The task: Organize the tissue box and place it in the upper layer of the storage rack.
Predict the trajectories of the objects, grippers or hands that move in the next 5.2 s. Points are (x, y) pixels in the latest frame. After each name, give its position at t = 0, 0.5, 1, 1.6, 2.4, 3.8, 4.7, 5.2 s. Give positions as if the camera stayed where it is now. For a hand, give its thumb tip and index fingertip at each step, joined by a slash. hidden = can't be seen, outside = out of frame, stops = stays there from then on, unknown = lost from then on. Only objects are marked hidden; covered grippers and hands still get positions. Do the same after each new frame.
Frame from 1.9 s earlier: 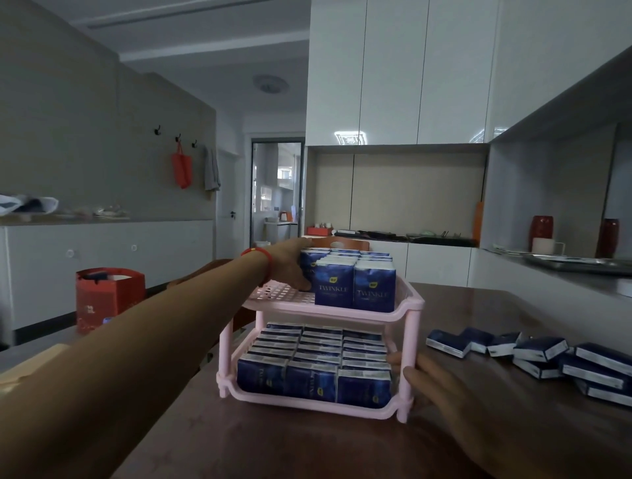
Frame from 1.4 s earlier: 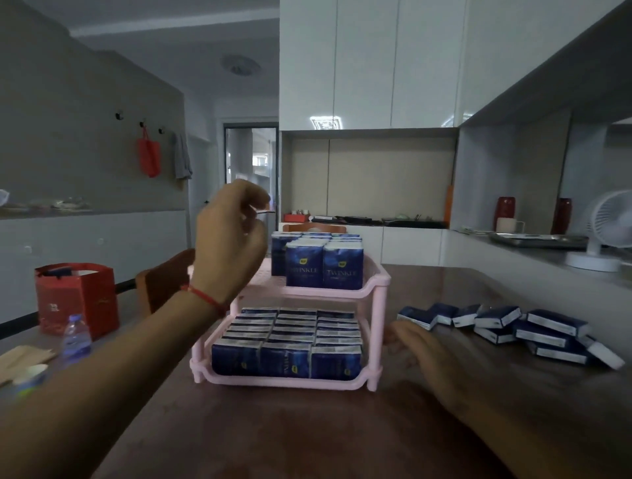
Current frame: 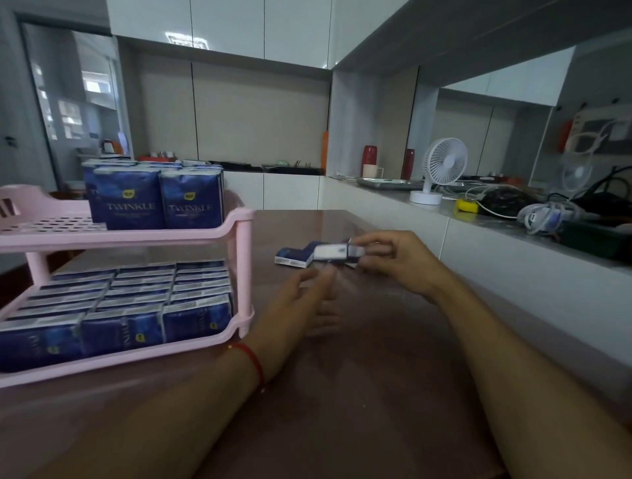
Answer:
blue tissue pack: (337, 253) (330, 297) (330, 295) (314, 299) (303, 297) (79, 177) (87, 182) hidden
blue tissue pack: hidden (424, 266) (387, 240) (334, 287) (324, 305) (83, 200) (89, 201) (74, 195)
left hand: (334, 267)/(334, 273) (334, 300)/(330, 281) (330, 303)/(328, 278) (333, 296)/(329, 285) (331, 319)/(314, 270) (79, 213)/(87, 166) (81, 218)/(83, 164) (263, 341)/(285, 297)
right hand: (362, 263)/(354, 245) (418, 277)/(423, 260) (395, 251)/(388, 226) (346, 284)/(317, 260) (326, 289)/(309, 272) (251, 280)/(240, 284) (262, 281)/(250, 295) (319, 272)/(313, 268)

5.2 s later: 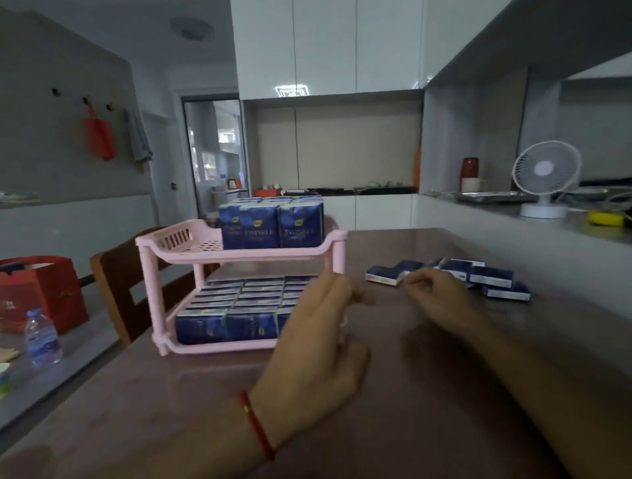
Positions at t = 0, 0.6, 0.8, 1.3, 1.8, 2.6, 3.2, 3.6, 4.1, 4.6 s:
blue tissue pack: (491, 277) (484, 277) (484, 283) (423, 290) (402, 307) (408, 304) (387, 291) (395, 314) (372, 307) (184, 189)
blue tissue pack: (507, 291) (507, 291) (500, 291) (489, 290) (483, 290) (463, 248) (404, 288) (413, 323) (381, 339) (202, 219)
left hand: (354, 341)/(372, 305) (428, 342)/(432, 309) (427, 342)/(432, 311) (410, 288)/(407, 293) (403, 314)/(402, 301) (408, 298)/(408, 297) (419, 302)/(411, 295) (419, 331)/(401, 299) (386, 343)/(373, 295) (205, 229)/(201, 191)
right hand: (407, 290)/(402, 285) (473, 292)/(496, 268) (494, 296)/(495, 283) (440, 302)/(428, 278) (475, 301)/(486, 291) (453, 256)/(470, 226) (410, 320)/(388, 263) (413, 317)/(394, 290) (409, 267)/(384, 278) (383, 274)/(370, 295)

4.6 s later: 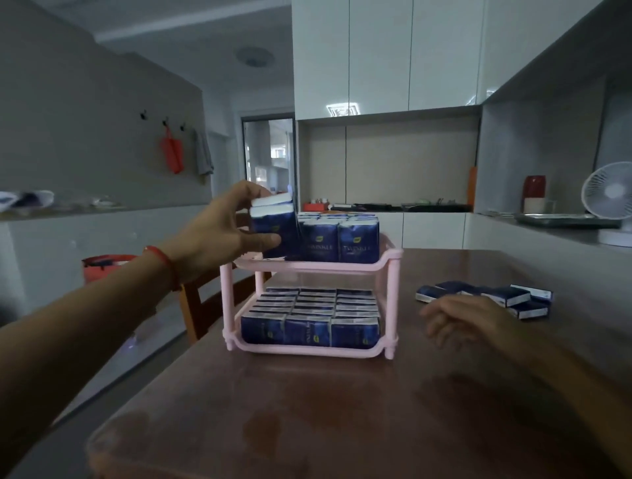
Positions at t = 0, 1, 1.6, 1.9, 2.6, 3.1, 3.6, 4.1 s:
blue tissue pack: (272, 209) (284, 228) hidden hidden hidden hidden hidden hidden
blue tissue pack: (275, 233) (285, 243) stops
blue tissue pack: (507, 295) (507, 295) (507, 295) (491, 298) (448, 318) (458, 321) (457, 321) (447, 323)
blue tissue pack: (528, 310) (528, 310) (528, 310) (523, 310) (513, 310) (508, 310) (504, 293) (465, 320)
left hand: (275, 242)/(273, 209) (283, 237)/(276, 203) (503, 366)/(500, 344) (488, 362)/(485, 339) (441, 306)/(464, 309) (457, 329)/(463, 317) (457, 324)/(463, 317) (474, 328)/(463, 317)
right hand: (438, 295)/(422, 315) (440, 301)/(434, 323) (512, 324)/(515, 297) (500, 312)/(502, 292) (457, 297)/(458, 306) (496, 316)/(509, 318) (497, 305)/(500, 274) (460, 304)/(437, 289)

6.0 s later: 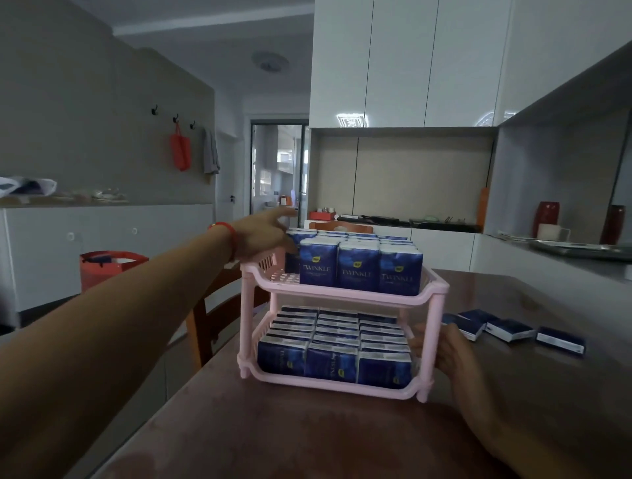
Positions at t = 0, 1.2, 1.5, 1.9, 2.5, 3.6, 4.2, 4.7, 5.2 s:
blue tissue pack: (464, 327) (458, 326) (461, 333) (481, 345) (499, 402) (481, 407) (461, 380) (261, 216) (285, 246)
blue tissue pack: (560, 341) (560, 341) (560, 341) (560, 341) hidden (511, 383) (485, 406) (268, 235) (285, 260)
left hand: (294, 250)/(301, 214) (497, 419)/(508, 407) (500, 422)/(510, 409) (497, 407)/(505, 403) (494, 377)/(498, 382) (486, 379)/(494, 383) (490, 404)/(478, 364) (264, 240)/(274, 199) (284, 260)/(298, 233)
right hand: (435, 340)/(419, 333) (467, 345)/(465, 323) (467, 344)/(468, 334) (479, 352)/(487, 343) (540, 357)/(535, 342) (504, 414)/(486, 343) (510, 369)/(483, 368) (464, 317)/(436, 320) (459, 332)/(435, 335)

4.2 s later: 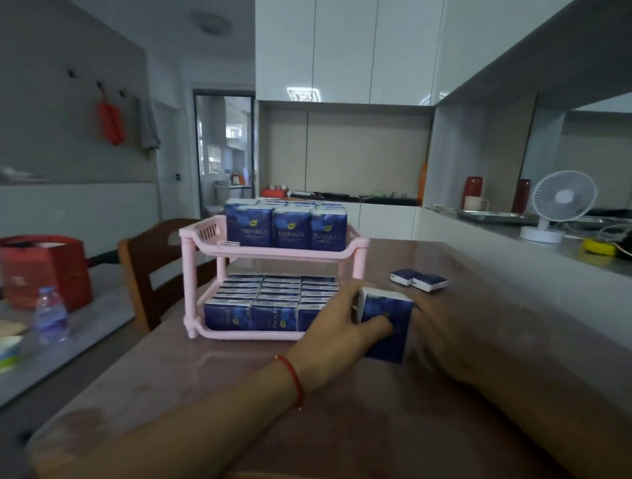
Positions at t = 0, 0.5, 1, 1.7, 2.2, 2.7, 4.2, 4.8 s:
blue tissue pack: (371, 311) (195, 181) (225, 213) (229, 217) (230, 217) hidden hidden hidden
blue tissue pack: (386, 327) (203, 199) (225, 226) (227, 227) (229, 227) hidden (228, 223) (228, 223)
blue tissue pack: (406, 277) (406, 277) (406, 277) (406, 277) (406, 277) (406, 277) (421, 294) (400, 311)
blue tissue pack: (430, 282) (430, 282) (430, 282) (430, 282) (430, 282) (430, 282) (451, 302) (444, 299)
left hand: (389, 324)/(385, 298) (200, 204)/(207, 165) (225, 227)/(238, 200) (228, 228)/(231, 191) (234, 213)/(235, 196) (240, 216)/(250, 199) (412, 314)/(402, 306) (407, 315)/(398, 308)
right hand: (414, 303)/(400, 309) (385, 268)/(365, 274) (383, 282)/(364, 288) (366, 302)/(357, 304) (365, 310)/(359, 309) (400, 297)/(401, 299) (421, 323)/(430, 279) (419, 314)/(431, 264)

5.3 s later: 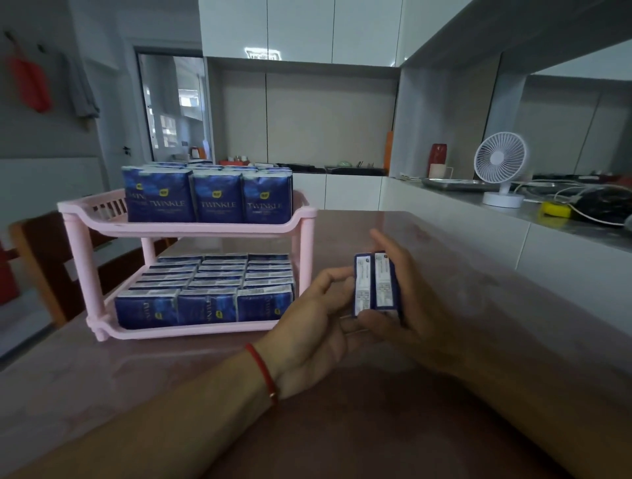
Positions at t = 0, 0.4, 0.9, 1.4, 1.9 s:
blue tissue pack: (363, 284) (345, 304) (186, 293) (88, 152) (127, 193)
blue tissue pack: (385, 284) (365, 290) (217, 277) (87, 114) (118, 165)
left hand: (360, 282)/(371, 277) (361, 300)/(364, 275) (198, 295)/(188, 221) (98, 295)/(77, 254) (123, 297)/(86, 256)
right hand: (354, 306)/(374, 233) (365, 282)/(358, 227) (214, 283)/(219, 240) (73, 131)/(95, 106) (114, 177)/(118, 156)

